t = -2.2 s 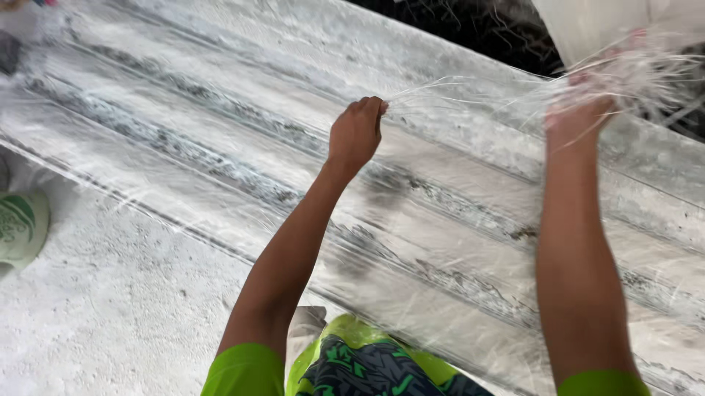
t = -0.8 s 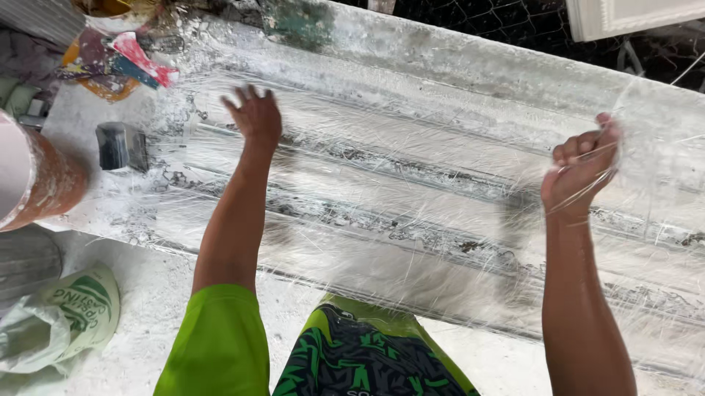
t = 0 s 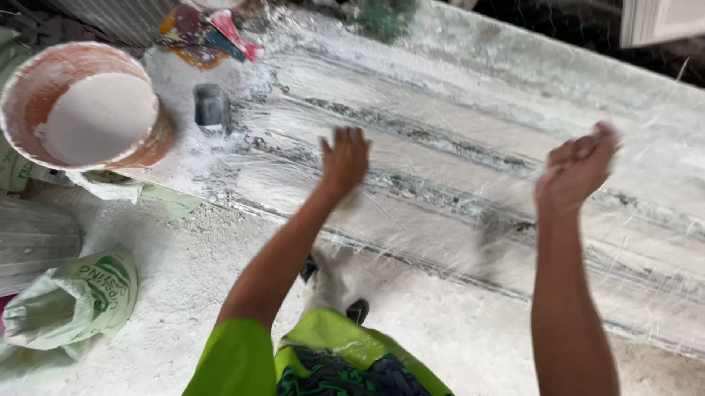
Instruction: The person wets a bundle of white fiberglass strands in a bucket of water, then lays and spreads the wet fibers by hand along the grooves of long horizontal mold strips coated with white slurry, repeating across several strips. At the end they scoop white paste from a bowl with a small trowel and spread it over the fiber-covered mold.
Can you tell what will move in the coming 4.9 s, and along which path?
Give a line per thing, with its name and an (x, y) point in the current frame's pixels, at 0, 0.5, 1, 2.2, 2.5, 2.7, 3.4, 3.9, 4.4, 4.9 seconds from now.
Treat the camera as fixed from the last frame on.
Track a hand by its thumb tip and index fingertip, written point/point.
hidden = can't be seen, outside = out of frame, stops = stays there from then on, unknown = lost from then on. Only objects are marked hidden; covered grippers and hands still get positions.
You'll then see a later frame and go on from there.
bundle of white fiberglass strands: (584, 156) (474, 193) (360, 218) (20, 141) outside outside hidden hidden hidden hidden
small gray rectangular scoop: (211, 108) (211, 108) (211, 108) (211, 108) (211, 108) (211, 108) (211, 108) (211, 108) (211, 108) (230, 107)
left hand: (372, 138)/(360, 131) (290, 187)/(292, 186) (331, 232)/(334, 233) (91, 241)/(102, 228) outside outside (8, 258)/(21, 251) (158, 275)/(162, 248) (226, 157)/(233, 143) (229, 109)/(234, 113)
right hand: (611, 133)/(596, 130) (505, 168)/(492, 162) (395, 204)/(377, 202) (5, 133)/(22, 148) outside outside outside/(20, 249) (188, 309)/(201, 291) (362, 340)/(362, 324) (383, 281)/(384, 270)

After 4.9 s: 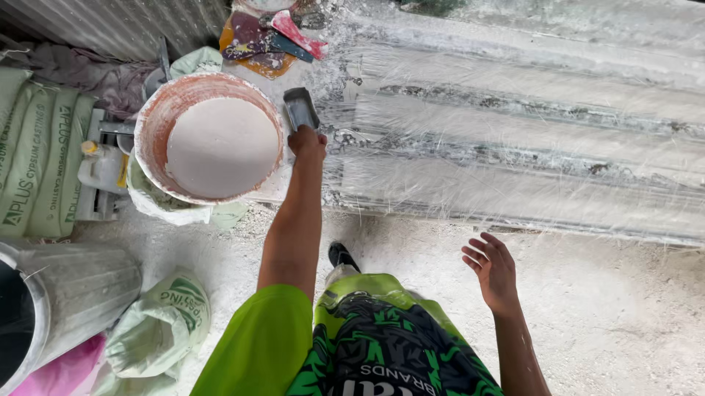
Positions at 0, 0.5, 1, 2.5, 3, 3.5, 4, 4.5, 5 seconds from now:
small gray rectangular scoop: (300, 110) (298, 48) (204, 120) (218, 140) (237, 138) (207, 110) (209, 120) (334, 86) (355, 109)
left hand: (300, 113)/(300, 115) (280, 74)/(286, 67) (213, 136)/(183, 109) (225, 146)/(220, 134) (214, 153)/(214, 144) (189, 129)/(188, 118) (194, 139)/(188, 129) (306, 99)/(308, 95) (336, 115)/(335, 105)
right hand: (490, 245)/(483, 235) (446, 181)/(438, 173) (427, 174)/(416, 169) (418, 177)/(409, 172) (424, 180)/(415, 174) (436, 181)/(427, 176) (435, 185)/(427, 178) (488, 186)/(479, 179) (541, 200)/(534, 193)

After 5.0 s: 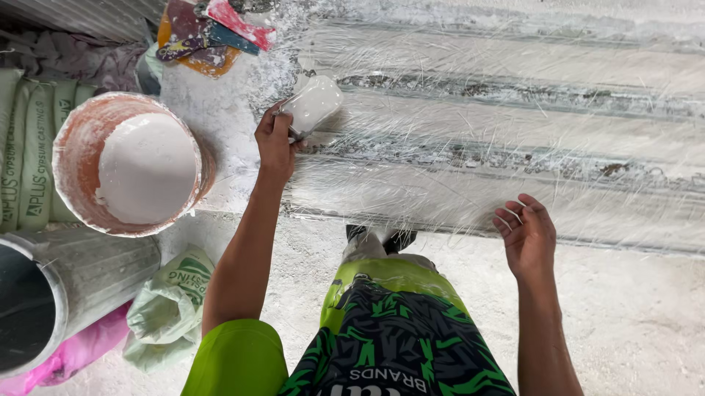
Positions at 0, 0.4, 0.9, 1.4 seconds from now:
small gray rectangular scoop: (312, 106) (310, 103) (313, 102) (349, 100)
left hand: (287, 115)/(288, 102) (288, 111)/(288, 97) (293, 105)/(291, 90) (333, 99)/(329, 82)
right hand: (529, 210)/(523, 199) (511, 217)/(506, 207) (514, 232)/(510, 221) (511, 245)/(508, 233)

